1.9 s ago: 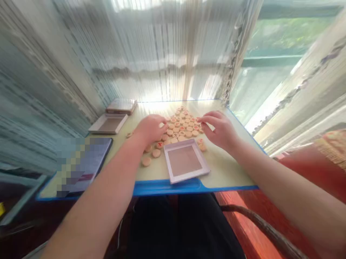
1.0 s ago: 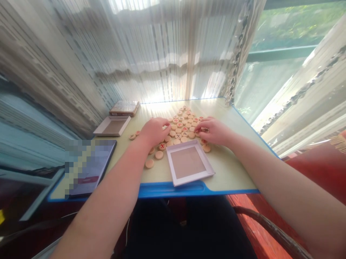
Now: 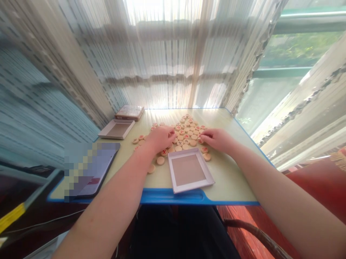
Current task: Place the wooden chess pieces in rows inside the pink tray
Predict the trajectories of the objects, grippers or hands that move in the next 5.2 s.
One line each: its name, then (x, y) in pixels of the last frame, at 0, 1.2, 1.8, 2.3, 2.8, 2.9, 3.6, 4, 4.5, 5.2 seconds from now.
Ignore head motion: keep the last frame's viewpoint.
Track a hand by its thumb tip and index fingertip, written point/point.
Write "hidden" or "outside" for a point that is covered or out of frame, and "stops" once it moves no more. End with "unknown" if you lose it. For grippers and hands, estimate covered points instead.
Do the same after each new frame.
left hand: (175, 133)/(174, 136) (176, 133)/(173, 137) (177, 134)/(175, 137) (175, 133)/(174, 138) (178, 134)/(176, 138) (179, 135)/(179, 134) (178, 135)/(180, 136) (175, 134)/(181, 136) (174, 133)/(179, 136) (173, 132)/(176, 135)
right hand: (202, 136)/(201, 141) (202, 139)/(198, 139) (198, 137)/(199, 137) (198, 135)/(198, 138) (200, 134)/(196, 131) (199, 135)/(197, 135) (199, 135)/(199, 133) (201, 133)/(195, 131) (198, 136)/(195, 136) (197, 138)/(196, 136)

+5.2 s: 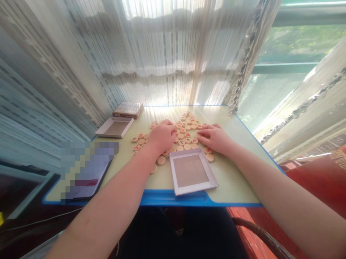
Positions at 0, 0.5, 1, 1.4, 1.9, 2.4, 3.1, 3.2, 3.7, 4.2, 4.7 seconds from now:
left hand: (173, 132)/(177, 134) (176, 134)/(179, 137) (182, 136)/(182, 138) (181, 136)/(180, 138) (180, 132)/(177, 139) (176, 132)/(176, 136) (187, 140)/(180, 134) (187, 138)/(181, 135) (183, 137)/(182, 137) (176, 139)/(180, 139) (176, 141)/(181, 141)
right hand: (198, 138)/(197, 136) (203, 137)/(198, 140) (196, 140)/(195, 141) (196, 141)/(195, 142) (196, 140)/(195, 142) (196, 142)/(196, 144) (196, 149)/(197, 151) (196, 149)/(197, 151) (195, 147)/(197, 149) (194, 147)/(190, 147) (194, 148)/(193, 149)

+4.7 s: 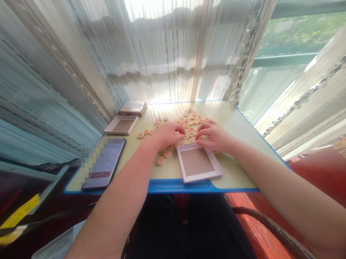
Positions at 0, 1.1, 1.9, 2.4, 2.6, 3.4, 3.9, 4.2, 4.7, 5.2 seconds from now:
left hand: (180, 135)/(184, 135) (180, 142)/(186, 139) (183, 141)/(182, 140) (185, 140)/(180, 139) (182, 139)/(181, 138) (182, 140)/(180, 140) (182, 137)/(180, 137) (180, 134)/(177, 139) (179, 129)/(179, 133) unknown
right hand: (197, 140)/(196, 142) (198, 136)/(198, 138) (198, 137)/(197, 138) (198, 137)/(196, 139) (198, 137)/(196, 139) (198, 137)/(197, 139) (199, 142)/(198, 145) (201, 140)/(199, 142) (200, 138)/(198, 140) (204, 133)/(199, 135)

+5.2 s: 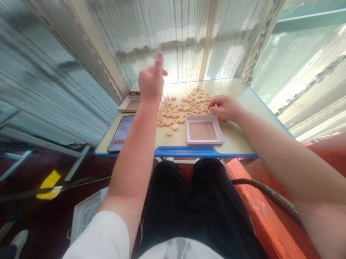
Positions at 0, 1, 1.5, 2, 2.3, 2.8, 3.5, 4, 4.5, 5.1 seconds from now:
right hand: (212, 109)/(207, 111) (208, 109)/(203, 111) (208, 110)/(204, 113) (206, 114)/(206, 116) (209, 110)/(207, 111) (208, 111)/(208, 110) (212, 109)/(208, 111) (217, 110)/(214, 109) (221, 107)/(217, 107) (214, 111)/(218, 112)

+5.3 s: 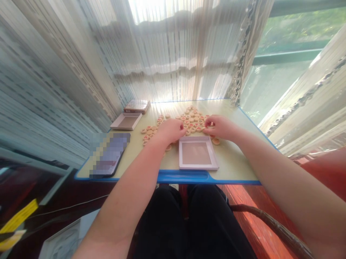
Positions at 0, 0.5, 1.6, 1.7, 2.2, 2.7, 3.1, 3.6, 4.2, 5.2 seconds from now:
round wooden chess piece: (216, 142) (216, 142) (216, 138) (216, 139) (216, 139) (207, 132) hidden hidden hidden hidden
left hand: (186, 130)/(181, 133) (179, 127)/(178, 129) (177, 128)/(181, 129) (176, 128)/(181, 129) (185, 131)/(180, 128) (179, 129)/(181, 127) (180, 128)/(179, 127) (180, 129)/(181, 128) (181, 128)/(183, 129) (178, 125)/(182, 120)
right hand: (205, 131)/(206, 130) (214, 126)/(210, 126) (216, 142)/(215, 139) (216, 142)/(216, 139) (216, 142)/(218, 139) (206, 134)/(207, 130) (201, 134)/(201, 133) (203, 133)/(201, 132) (207, 126)/(203, 126) (207, 129)/(201, 127)

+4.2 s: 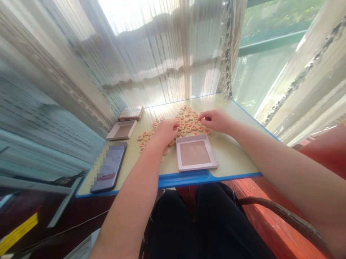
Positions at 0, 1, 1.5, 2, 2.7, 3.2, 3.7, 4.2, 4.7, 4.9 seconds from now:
left hand: (176, 129)/(179, 129) (174, 126)/(177, 120) (175, 126)/(178, 123) (175, 127)/(178, 126) (175, 127)/(179, 127) (174, 126)/(176, 129) (179, 130)/(172, 134) (173, 125)/(173, 122) (174, 128)/(177, 127) (175, 128)/(178, 133)
right hand: (202, 123)/(198, 123) (202, 126)/(197, 125) (203, 127)/(198, 126) (203, 126)/(199, 126) (203, 124)/(200, 125) (203, 125)/(199, 126) (201, 123)/(198, 125) (192, 124)/(189, 119) (191, 126)/(188, 123) (191, 126)/(190, 125)

